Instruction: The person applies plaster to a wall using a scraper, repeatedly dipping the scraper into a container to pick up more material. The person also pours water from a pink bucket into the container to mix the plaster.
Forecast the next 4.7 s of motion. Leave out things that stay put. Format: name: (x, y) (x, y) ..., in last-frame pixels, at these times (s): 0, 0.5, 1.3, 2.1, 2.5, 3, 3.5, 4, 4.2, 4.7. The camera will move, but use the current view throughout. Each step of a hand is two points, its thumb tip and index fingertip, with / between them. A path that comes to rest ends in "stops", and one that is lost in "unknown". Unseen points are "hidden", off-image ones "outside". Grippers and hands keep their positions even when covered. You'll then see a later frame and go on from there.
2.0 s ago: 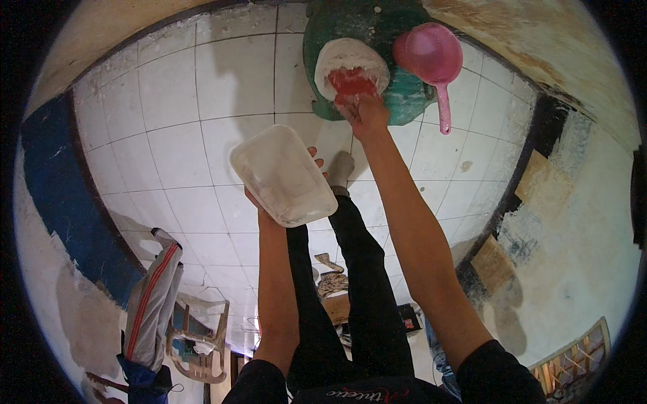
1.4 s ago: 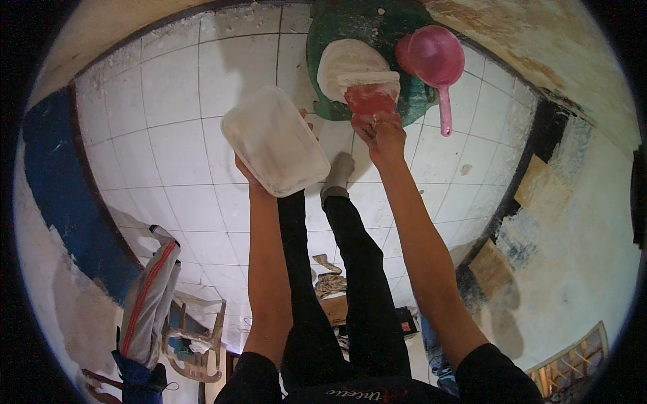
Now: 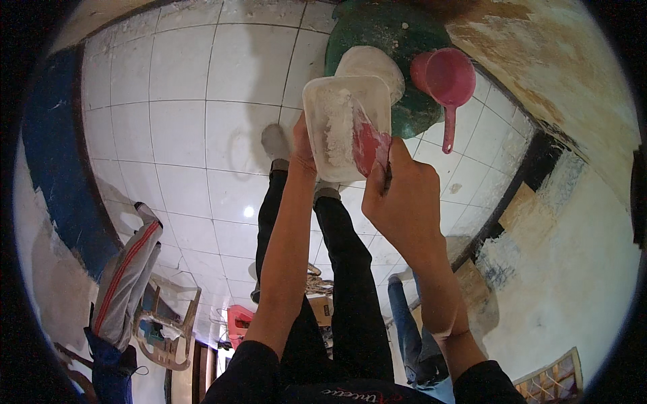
white rectangular plastic container: (345, 127) (331, 124) (275, 146) (283, 152) (277, 155) (281, 146) (349, 137) (460, 208) (510, 269) (563, 359)
red plastic scraper: (368, 143) (386, 152) (368, 95) (365, 90) (359, 99) (383, 115) (463, 184) (513, 289) (555, 350) hidden
left hand: (301, 106)/(332, 98) (288, 105)/(316, 94) (234, 140)/(282, 113) (240, 145)/(290, 121) (240, 145)/(290, 119) (239, 139)/(291, 109) (293, 118)/(325, 105) (411, 151)/(461, 147) (504, 224)/(536, 205) unknown
right hand: (381, 169)/(385, 157) (410, 171)/(409, 155) (373, 103)/(373, 95) (362, 106)/(362, 99) (364, 112)/(364, 102) (388, 135)/(388, 124) (475, 210)/(473, 194) (540, 294)/(541, 264) (562, 358)/(574, 328) unknown

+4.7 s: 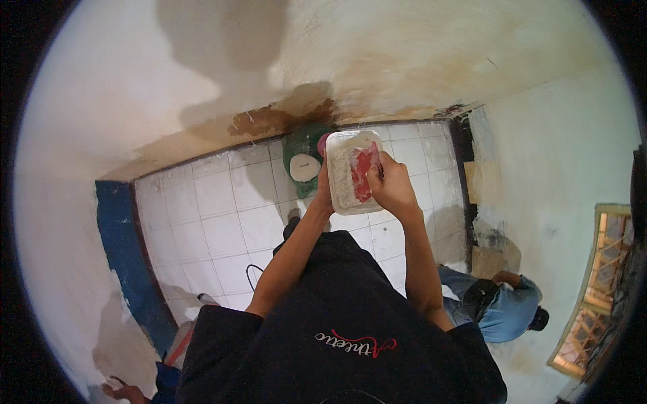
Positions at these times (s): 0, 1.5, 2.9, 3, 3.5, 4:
left hand: (327, 153)/(355, 147) (338, 144)/(371, 145) (331, 149)/(362, 150) stops

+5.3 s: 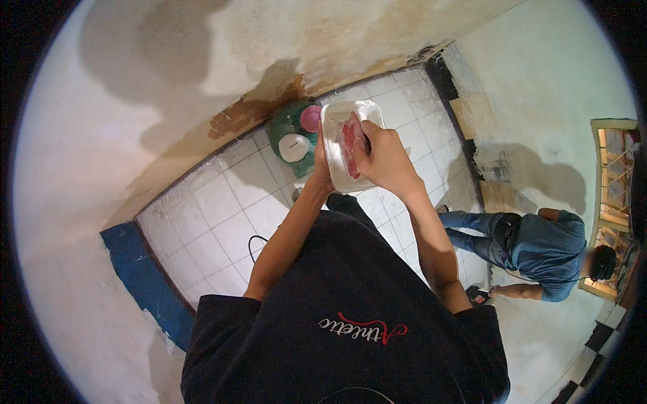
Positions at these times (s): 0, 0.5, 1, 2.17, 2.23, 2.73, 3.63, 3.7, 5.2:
red plastic scraper: (352, 144) (361, 143) (371, 138) (356, 147) (361, 144) (356, 144) stops
right hand: (361, 136)/(364, 130) (376, 136)/(378, 137) (379, 138)/(382, 138) (367, 141)/(370, 143) (370, 139)/(373, 141) (363, 141)/(367, 142) stops

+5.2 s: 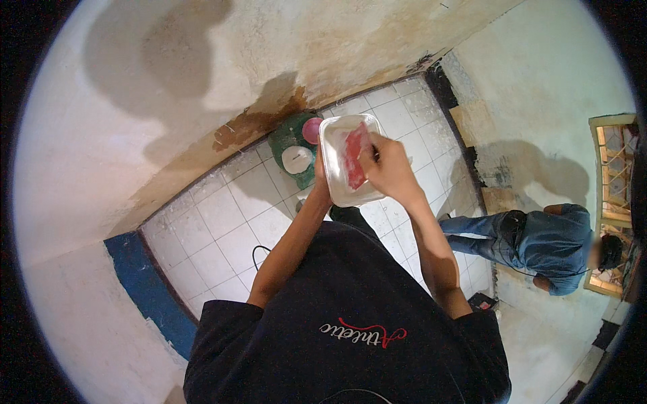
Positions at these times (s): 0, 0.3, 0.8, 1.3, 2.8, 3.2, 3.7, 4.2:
red plastic scraper: (356, 156) (360, 151) (355, 160) (359, 156) (365, 149) (368, 150) (376, 149) (334, 164)
left hand: (318, 138)/(349, 128) (319, 137)/(348, 127) (319, 139)/(348, 129) (318, 140)/(348, 130) (321, 134)/(352, 124) (322, 134)/(352, 126) (322, 134)/(352, 123) (310, 151)/(336, 142)
right hand: (367, 150)/(368, 150) (369, 147)/(370, 148) (365, 152)/(367, 153) (364, 156)/(367, 153) (374, 146)/(374, 147) (382, 145)/(382, 149) (379, 155)/(383, 153) (333, 182)/(339, 178)

